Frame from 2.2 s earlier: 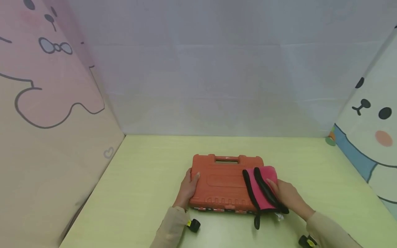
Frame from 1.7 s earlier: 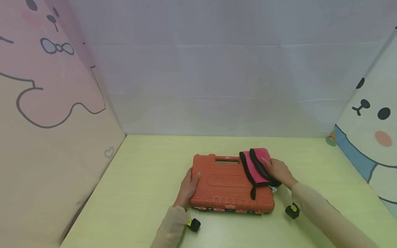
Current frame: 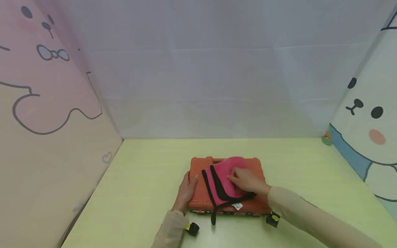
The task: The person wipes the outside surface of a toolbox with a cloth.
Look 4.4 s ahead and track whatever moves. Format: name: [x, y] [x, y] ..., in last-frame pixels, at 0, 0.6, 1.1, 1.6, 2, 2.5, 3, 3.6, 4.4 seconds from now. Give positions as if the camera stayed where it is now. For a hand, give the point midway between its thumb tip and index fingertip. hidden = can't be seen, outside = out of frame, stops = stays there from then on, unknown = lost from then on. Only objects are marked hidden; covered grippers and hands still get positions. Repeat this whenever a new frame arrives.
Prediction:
pink cloth with black trim: [226, 182] [216, 180] [218, 180] [218, 180] [218, 180] [213, 181] [198, 183] [196, 184] [197, 168]
left hand: [193, 173] [192, 172] [192, 172] [188, 170] [220, 165] [224, 180] [199, 183] [198, 180] [199, 160]
right hand: [230, 181] [220, 176] [258, 162] [254, 169] stops

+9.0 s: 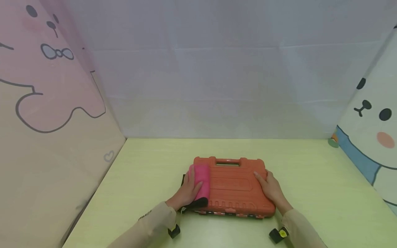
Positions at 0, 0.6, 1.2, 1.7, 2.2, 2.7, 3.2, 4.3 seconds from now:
pink cloth with black trim: [198, 186] [198, 171] [196, 194] [197, 172] [197, 175] [195, 195] [198, 174] [195, 194]
left hand: [197, 174] [196, 162] [194, 182] [196, 163] [196, 165] [194, 182] [196, 162] [194, 181]

